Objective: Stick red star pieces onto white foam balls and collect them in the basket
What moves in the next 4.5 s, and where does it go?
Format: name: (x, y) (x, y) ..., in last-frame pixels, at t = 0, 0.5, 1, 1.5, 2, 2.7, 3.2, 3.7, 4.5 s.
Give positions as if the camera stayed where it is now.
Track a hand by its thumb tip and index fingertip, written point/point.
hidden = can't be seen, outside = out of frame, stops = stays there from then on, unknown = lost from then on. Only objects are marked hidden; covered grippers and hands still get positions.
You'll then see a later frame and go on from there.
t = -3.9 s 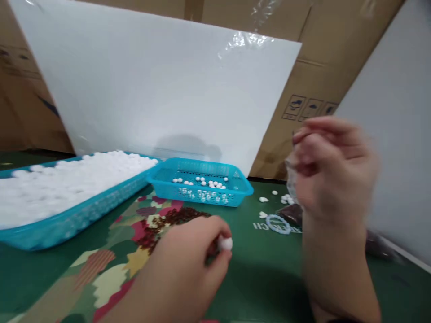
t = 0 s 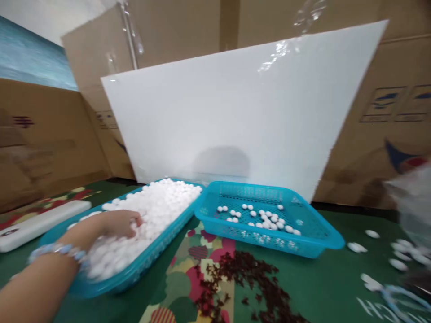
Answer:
white foam ball: hidden hidden hidden (245, 190) (262, 200) (268, 202) (267, 207) (268, 206) (277, 204)

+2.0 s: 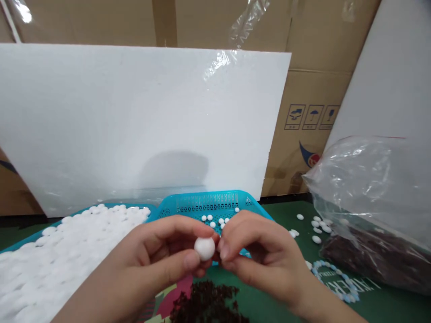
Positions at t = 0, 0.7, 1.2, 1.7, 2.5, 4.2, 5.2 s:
white foam ball: (205, 249) (212, 252) (209, 262) (210, 263) hidden (239, 303) (211, 260)
dark red star piece: hidden (223, 266) (224, 278) (222, 277) (227, 287) hidden hidden
left hand: (209, 255)/(216, 244) (218, 263)/(221, 242) (213, 274)/(219, 253) (216, 277)/(223, 260) unknown
right hand: (220, 262)/(225, 280) (223, 272)/(240, 260) (225, 286)/(245, 278) (227, 288)/(250, 281) unknown

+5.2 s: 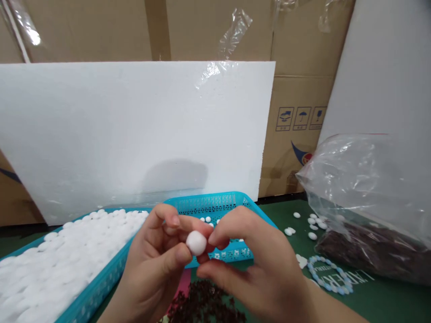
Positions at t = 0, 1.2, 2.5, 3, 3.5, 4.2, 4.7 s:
white foam ball: (196, 242) (180, 236) hidden hidden hidden hidden hidden
left hand: (198, 244)/(177, 230) (186, 243)/(160, 199) unknown
right hand: (195, 259)/(211, 254) outside outside outside outside outside (204, 315)/outside

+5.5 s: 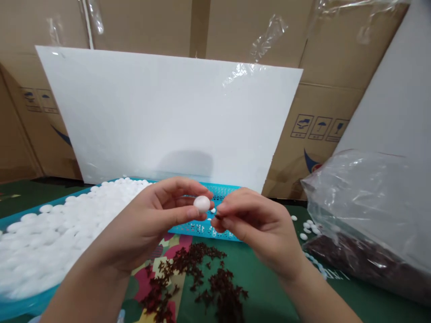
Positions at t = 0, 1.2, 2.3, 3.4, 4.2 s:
white foam ball: (201, 205) (200, 226) (226, 217) (213, 215) (202, 242)
dark red star piece: (217, 214) (211, 230) (235, 216) hidden hidden
left hand: (205, 208)/(206, 198) (201, 226)/(211, 226) (232, 229)/(227, 231) (216, 218)/(211, 224) (207, 247)/(204, 244)
right hand: (222, 223)/(219, 218) (213, 236)/(222, 232) (232, 216)/(251, 215) (218, 211)/(229, 202) (205, 246)/(202, 234)

